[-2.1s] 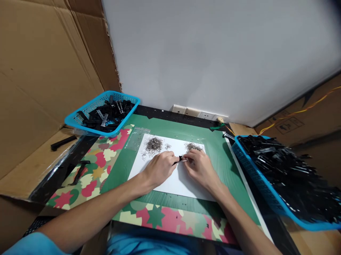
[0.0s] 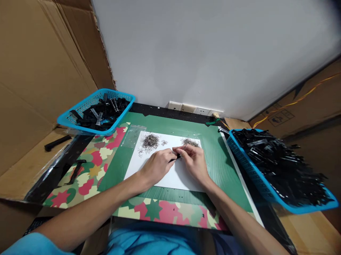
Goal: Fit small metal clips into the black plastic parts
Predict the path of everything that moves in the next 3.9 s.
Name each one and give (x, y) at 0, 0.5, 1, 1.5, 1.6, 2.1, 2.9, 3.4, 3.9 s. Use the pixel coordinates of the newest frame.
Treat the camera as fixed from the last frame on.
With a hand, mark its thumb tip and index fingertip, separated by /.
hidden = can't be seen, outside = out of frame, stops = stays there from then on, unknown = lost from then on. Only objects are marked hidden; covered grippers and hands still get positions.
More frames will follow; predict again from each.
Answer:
black plastic part: (176, 156) (171, 149) (167, 147) (171, 146) (172, 147) (173, 151) (175, 153) (161, 132) (147, 123)
left hand: (174, 160)/(179, 161) (174, 151)/(178, 147) (174, 145)/(178, 144) (175, 147)/(179, 145) (177, 148)/(181, 146) (181, 150)/(184, 151) (178, 150)/(183, 151) (163, 133)/(167, 127) (152, 123)/(152, 119)
right hand: (178, 149)/(174, 150) (193, 142)/(187, 144) (182, 156)/(182, 159) (186, 147)/(185, 150) (186, 145)/(185, 148) (182, 146)/(181, 148) (184, 147)/(182, 147) (192, 147)/(188, 148) (170, 143)/(169, 142)

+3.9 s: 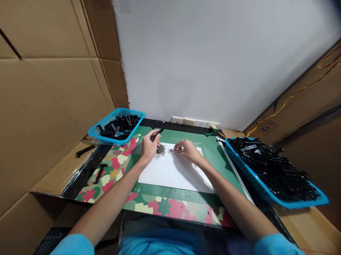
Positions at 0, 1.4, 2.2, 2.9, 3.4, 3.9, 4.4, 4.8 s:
black plastic part: (157, 134) (171, 141) (171, 140) (171, 138) (175, 139) (175, 139) (176, 145) (177, 147)
left hand: (161, 133)/(160, 131) (174, 141)/(173, 139) (168, 135)/(173, 138) (176, 142)/(176, 145) (180, 148)/(181, 150) (175, 146)/(176, 146) (175, 150)/(176, 141) (175, 151)/(179, 143)
right hand: (176, 150)/(175, 150) (179, 154)/(176, 154) (179, 155)/(177, 156) (182, 147)/(182, 148) (181, 147)/(181, 149) (183, 148)/(183, 150) (179, 154)/(177, 155) (178, 155)/(176, 156)

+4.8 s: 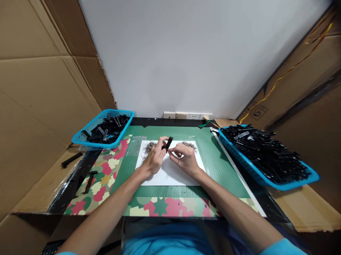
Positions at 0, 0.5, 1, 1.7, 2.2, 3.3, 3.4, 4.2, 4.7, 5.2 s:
black plastic part: (168, 144) (168, 144) (168, 145) (163, 153) (163, 156) (168, 148) (169, 148) (170, 153) stops
thin metal pin: (180, 161) (179, 160) (177, 161) (174, 164) (172, 166) (183, 149) (182, 147) (178, 141) (174, 143) (173, 144)
left hand: (166, 149)/(170, 140) (166, 149)/(171, 141) (166, 144)/(172, 142) (168, 148)/(174, 147) (170, 150)/(174, 151) (171, 149)/(169, 145) (171, 150)/(169, 145) (170, 157)/(170, 147) stops
right hand: (170, 152)/(169, 153) (169, 153)/(167, 155) (171, 150)/(167, 149) (169, 156)/(165, 156) (167, 158)/(164, 161) (175, 146)/(175, 148) (176, 145)/(174, 146) (174, 145)/(173, 147) (171, 147)/(170, 149) (171, 147)/(173, 154)

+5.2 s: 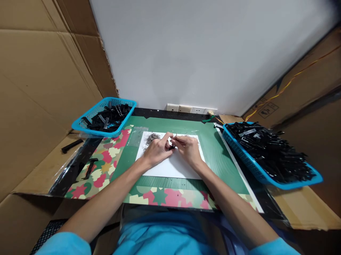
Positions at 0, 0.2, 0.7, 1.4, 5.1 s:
black plastic part: (171, 147) (172, 147) (171, 145) (173, 135) hidden
left hand: (171, 150)/(174, 139) (171, 150)/(174, 140) (171, 148)/(173, 138) (170, 137)/(172, 134) (259, 116)/(255, 116)
right hand: (174, 140)/(175, 146) (173, 141)/(174, 146) (178, 136)/(176, 139) (182, 136)/(178, 132) unknown

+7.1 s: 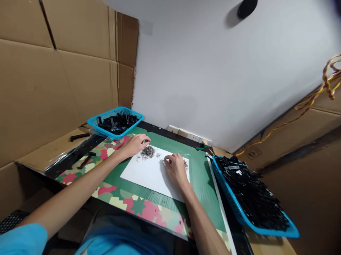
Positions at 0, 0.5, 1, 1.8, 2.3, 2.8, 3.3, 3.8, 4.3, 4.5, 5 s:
black plastic part: hidden hidden hidden (139, 126) (155, 149) (159, 155) (158, 156) (157, 156) (157, 153) (156, 153) (156, 155)
left hand: (149, 142)/(151, 143) (125, 122)/(128, 121) (116, 128)/(113, 125) (140, 125)/(141, 125) (159, 146)/(160, 146) (169, 158)/(165, 158) (166, 159)/(166, 158) (166, 159)/(163, 159) (167, 159)/(165, 157) stops
right hand: (167, 160)/(164, 160) (161, 162)/(159, 163) (163, 162)/(160, 163) (161, 163)/(160, 165) (169, 155)/(169, 157) (169, 154)/(169, 154) stops

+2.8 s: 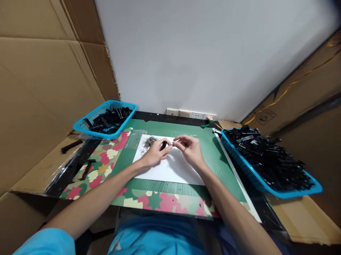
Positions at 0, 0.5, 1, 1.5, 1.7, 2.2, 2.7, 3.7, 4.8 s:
black plastic part: (163, 146) (163, 147) (161, 147) (160, 144) (160, 143) (160, 146) (157, 142) (162, 147) (162, 147)
left hand: (174, 146)/(170, 147) (172, 148)/(171, 146) (171, 148)/(169, 148) (173, 147)/(170, 146) (172, 147)/(170, 145) (171, 147)/(170, 145) (171, 144)/(168, 143) (166, 137)/(168, 148) (165, 137)/(166, 148)
right hand: (174, 142)/(174, 141) (171, 142)/(172, 142) (171, 143)/(172, 144) (172, 143)/(172, 144) (172, 143)/(171, 144) (172, 143)/(172, 143) (171, 143)/(170, 145) (164, 153)/(162, 153) (164, 154)/(162, 156)

